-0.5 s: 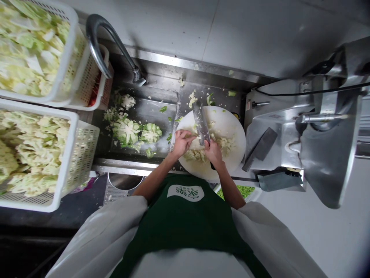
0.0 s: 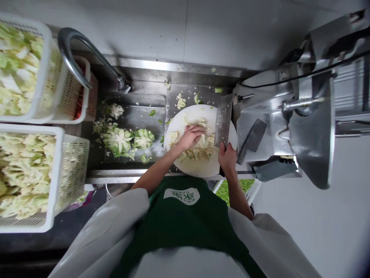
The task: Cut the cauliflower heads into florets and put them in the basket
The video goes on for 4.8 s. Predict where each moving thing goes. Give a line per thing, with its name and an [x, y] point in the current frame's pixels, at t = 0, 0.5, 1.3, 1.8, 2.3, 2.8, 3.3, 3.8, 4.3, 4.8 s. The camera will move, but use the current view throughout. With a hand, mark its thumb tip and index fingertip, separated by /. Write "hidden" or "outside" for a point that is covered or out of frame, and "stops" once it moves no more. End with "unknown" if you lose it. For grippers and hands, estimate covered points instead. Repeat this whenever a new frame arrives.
steel cleaver with black handle: [223, 125] [212, 128] [210, 128] [202, 129] [215, 126] [235, 126] [204, 121] [197, 126] [214, 120] [239, 148]
handful of cut cauliflower florets: [198, 144] [201, 149] [200, 147] [197, 153] [200, 146] [200, 141] [192, 147] [193, 145] [194, 141] [194, 141]
left hand: [200, 135]/[204, 134] [203, 145]/[201, 145] [202, 149]/[202, 149] [196, 149]/[197, 148] [203, 151]/[204, 147] [200, 135]/[204, 135] [196, 136]/[197, 136] [198, 137]/[199, 139] [190, 121]/[189, 120] [189, 162]/[186, 141]
right hand: [222, 144]/[221, 146] [212, 149]/[211, 150] [211, 150]/[210, 151] [204, 148]/[203, 149] [215, 145]/[213, 147] [228, 147]/[226, 149] [207, 141]/[205, 141] [200, 143]/[200, 142] [214, 139]/[212, 142] [232, 164]/[228, 167]

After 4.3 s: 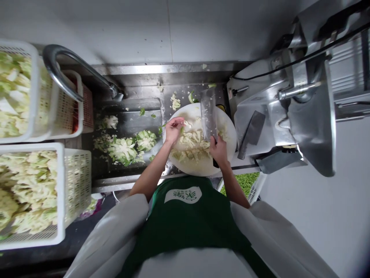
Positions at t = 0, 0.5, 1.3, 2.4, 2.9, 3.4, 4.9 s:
steel cleaver with black handle: [209, 117] [238, 143] [239, 156] [241, 157] [236, 156] [231, 154] [231, 170]
handful of cut cauliflower florets: [191, 141] [191, 141] [202, 139] [198, 142] [140, 139] [34, 181] hidden
pile of cut cauliflower florets: [220, 133] [220, 133] [220, 133] [220, 133] [220, 133] [220, 133] [203, 145]
left hand: [185, 121]/[184, 121] [189, 162]/[184, 142] [210, 155]/[208, 136] [210, 150]/[207, 140] [136, 152]/[128, 143] [30, 180]/[16, 182] [194, 147]/[196, 135]
right hand: [212, 136]/[210, 139] [232, 160]/[229, 164] [234, 174]/[232, 177] [236, 177]/[233, 177] unknown

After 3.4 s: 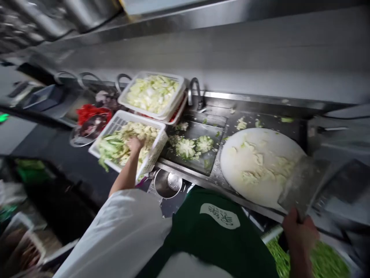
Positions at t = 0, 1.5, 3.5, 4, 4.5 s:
steel cleaver with black handle: [302, 189] [298, 212] hidden [288, 199] [309, 217]
pile of cut cauliflower florets: [263, 168] [251, 167] [137, 140] hidden hidden
left hand: [146, 137]/[140, 136] [252, 164]/[257, 154] [136, 139]/[135, 137] unknown
right hand: [289, 210]/[285, 204] [302, 236]/[304, 249] unknown

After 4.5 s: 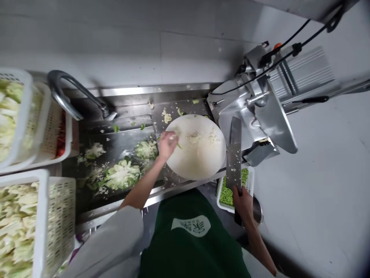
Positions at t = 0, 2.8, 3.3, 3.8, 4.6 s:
steel cleaver with black handle: [234, 170] [223, 149] [223, 148] [217, 145] [197, 147]
small cauliflower piece: [167, 117] [162, 113] [171, 117] [127, 129] outside
left hand: [176, 138]/[176, 136] [164, 111]/[162, 110] [172, 116]/[175, 113] [129, 122]/[129, 118] outside
right hand: [234, 187]/[236, 194] [225, 162]/[224, 164] [225, 161]/[224, 164] [217, 162]/[219, 161] [197, 162]/[202, 157]

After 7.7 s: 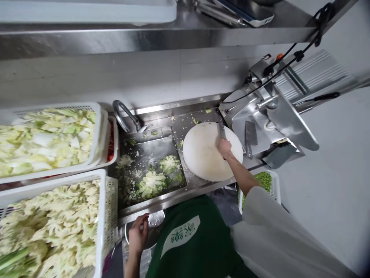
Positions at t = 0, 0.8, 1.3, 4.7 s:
steel cleaver with black handle: [223, 134] [154, 159] [149, 156] [206, 150]
right hand: [219, 144]/[220, 145] [152, 166]/[156, 164] [160, 165]/[157, 162] [165, 173]/[166, 171]

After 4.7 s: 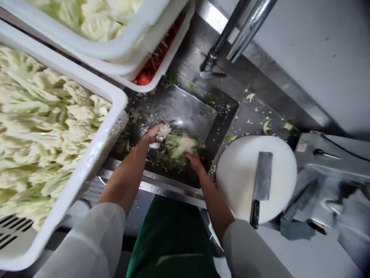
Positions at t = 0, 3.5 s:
bunch of cauliflower cores and leaves: [179, 146] [31, 144]
left hand: [167, 125]/[169, 130] [27, 142]/[28, 144]
right hand: [185, 154]/[185, 150] [20, 134]/[35, 125]

